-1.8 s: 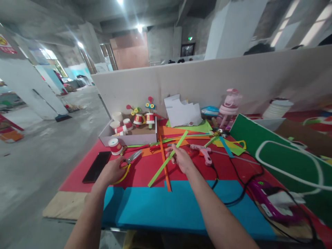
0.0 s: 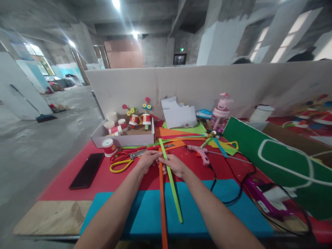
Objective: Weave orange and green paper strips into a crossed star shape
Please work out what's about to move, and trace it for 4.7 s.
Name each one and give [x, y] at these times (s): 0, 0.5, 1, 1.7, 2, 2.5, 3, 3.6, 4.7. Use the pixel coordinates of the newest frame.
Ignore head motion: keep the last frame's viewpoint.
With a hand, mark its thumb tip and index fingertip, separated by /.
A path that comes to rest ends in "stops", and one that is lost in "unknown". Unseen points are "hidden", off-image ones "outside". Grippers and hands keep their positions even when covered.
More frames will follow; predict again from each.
green paper strip: [171, 178] [175, 180] [176, 182] [175, 187] [175, 187] [175, 187] [175, 188] [175, 188] [174, 185]
orange paper strip: [162, 201] [148, 188] [147, 187] [152, 181] [152, 176] [154, 177] [171, 154] [187, 139] [177, 149]
left hand: [163, 153]/[161, 158] [153, 146]/[153, 148] [155, 145]/[155, 148] [169, 161]/[167, 164] [168, 157]/[167, 161] [169, 160]/[170, 166] [167, 161]/[169, 166] [165, 159]/[166, 164] [157, 166]/[158, 172]
right hand: [158, 157]/[158, 162] [158, 158]/[158, 169] [160, 155]/[161, 164] [173, 143]/[171, 146] [166, 150]/[165, 153] [176, 143]/[174, 146] [182, 140]/[180, 142] [180, 140]/[178, 142] [194, 136]/[191, 137]

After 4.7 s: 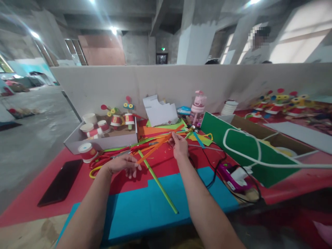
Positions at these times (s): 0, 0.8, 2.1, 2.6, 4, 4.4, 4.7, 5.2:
green paper strip: [157, 181] [157, 181] [159, 179] [164, 185] [163, 197] stops
orange paper strip: [158, 146] [142, 193] [126, 181] [130, 184] [128, 192] [127, 190] [127, 192] [127, 193]
pink hot glue gun: [179, 147] [179, 147] [179, 147] [179, 147] hidden [182, 140] [181, 136] [163, 146]
left hand: [139, 165]/[141, 171] [148, 157]/[144, 155] [135, 144]/[134, 150] [141, 147]/[139, 152] [144, 149]/[141, 152] [146, 151]/[142, 154] stops
right hand: [173, 132]/[171, 133] [142, 152]/[146, 154] [147, 157]/[146, 156] [141, 152]/[144, 153] unknown

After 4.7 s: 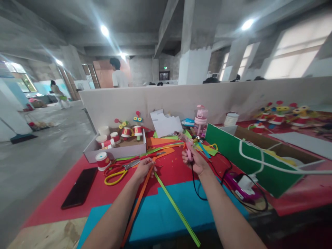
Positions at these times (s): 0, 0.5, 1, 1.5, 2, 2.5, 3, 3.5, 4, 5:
green paper strip: [175, 206] [175, 205] [175, 206] [175, 206] [175, 206] [175, 206] [175, 205] [175, 205] [174, 204] [175, 194]
pink hot glue gun: [188, 145] [172, 155] [169, 157] [168, 157] [168, 157] [168, 156] [168, 157] [177, 154] [186, 157] [188, 159]
left hand: [157, 160]/[153, 163] [157, 161]/[154, 164] [156, 162]/[154, 164] [157, 162]/[154, 165] [156, 162]/[154, 164] [157, 162]/[154, 164] [157, 162]/[154, 165] [157, 161]/[156, 163] [153, 159]/[153, 160] [150, 156]/[150, 158]
right hand: [187, 145]/[184, 150] [172, 160]/[172, 160] [169, 162]/[169, 160] [169, 162]/[168, 159] [168, 162]/[168, 160] [168, 162]/[169, 160] [168, 162]/[168, 159] [176, 157]/[176, 162] [186, 159]/[190, 160] [155, 161]/[159, 159]

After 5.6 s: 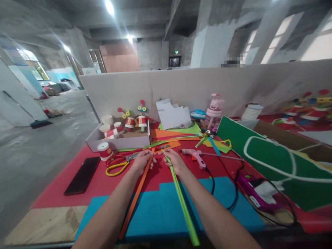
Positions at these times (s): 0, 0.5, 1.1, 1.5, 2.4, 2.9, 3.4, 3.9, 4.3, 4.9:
green paper strip: [180, 195] [169, 194] [177, 195] [166, 193] [175, 190] [175, 191] [175, 191] [173, 190] [172, 190] [170, 180]
orange paper strip: [139, 191] [138, 192] [138, 191] [138, 192] [140, 194] [140, 194] [140, 194] [140, 194] [141, 194] [140, 199]
left hand: [155, 152]/[154, 155] [155, 153]/[154, 156] [156, 154]/[155, 157] [157, 153]/[154, 157] [160, 157]/[158, 159] [160, 157]/[159, 159] [160, 157]/[160, 158] [161, 157]/[161, 158] [161, 156]/[160, 157] [154, 153]/[153, 154]
right hand: [162, 153]/[165, 152] [166, 151]/[166, 155] [165, 151]/[167, 156] [163, 152]/[166, 153] [159, 155]/[162, 159] [159, 155]/[163, 159] [159, 155]/[163, 159] [159, 154]/[163, 158] [160, 154]/[161, 154] [166, 146]/[162, 150]

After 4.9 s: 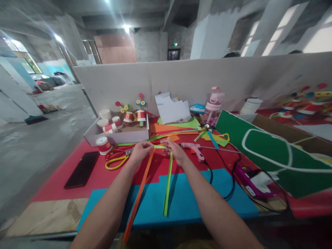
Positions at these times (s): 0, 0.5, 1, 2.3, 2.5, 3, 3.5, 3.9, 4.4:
green paper strip: [170, 173] [167, 144] [162, 134] [141, 135] [147, 132] [146, 138] stops
orange paper strip: [141, 191] [147, 180] [175, 165] [164, 142] [171, 139] [173, 142] stops
left hand: [154, 147]/[153, 147] [143, 140]/[142, 143] [143, 140]/[142, 141] [141, 134]/[147, 136] [144, 136]/[150, 139] [156, 147]/[152, 150] stops
right hand: [166, 140]/[162, 144] [158, 153]/[151, 154] [158, 152]/[154, 148] [153, 154]/[155, 156] [157, 147]/[160, 150] [155, 148]/[156, 153] [156, 148]/[156, 153] [154, 149]/[155, 155] [156, 147]/[157, 152]

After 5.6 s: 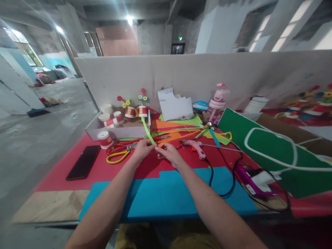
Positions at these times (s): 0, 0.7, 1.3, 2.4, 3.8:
green paper strip: [148, 132] [152, 128] [150, 131] [153, 129] [154, 126]
orange paper strip: [178, 137] [183, 141] [182, 135] [192, 143] [127, 143]
right hand: [154, 147]/[157, 148] [159, 143]/[161, 146] [158, 144]/[160, 147] [160, 144]/[161, 145] [161, 141]/[161, 145]

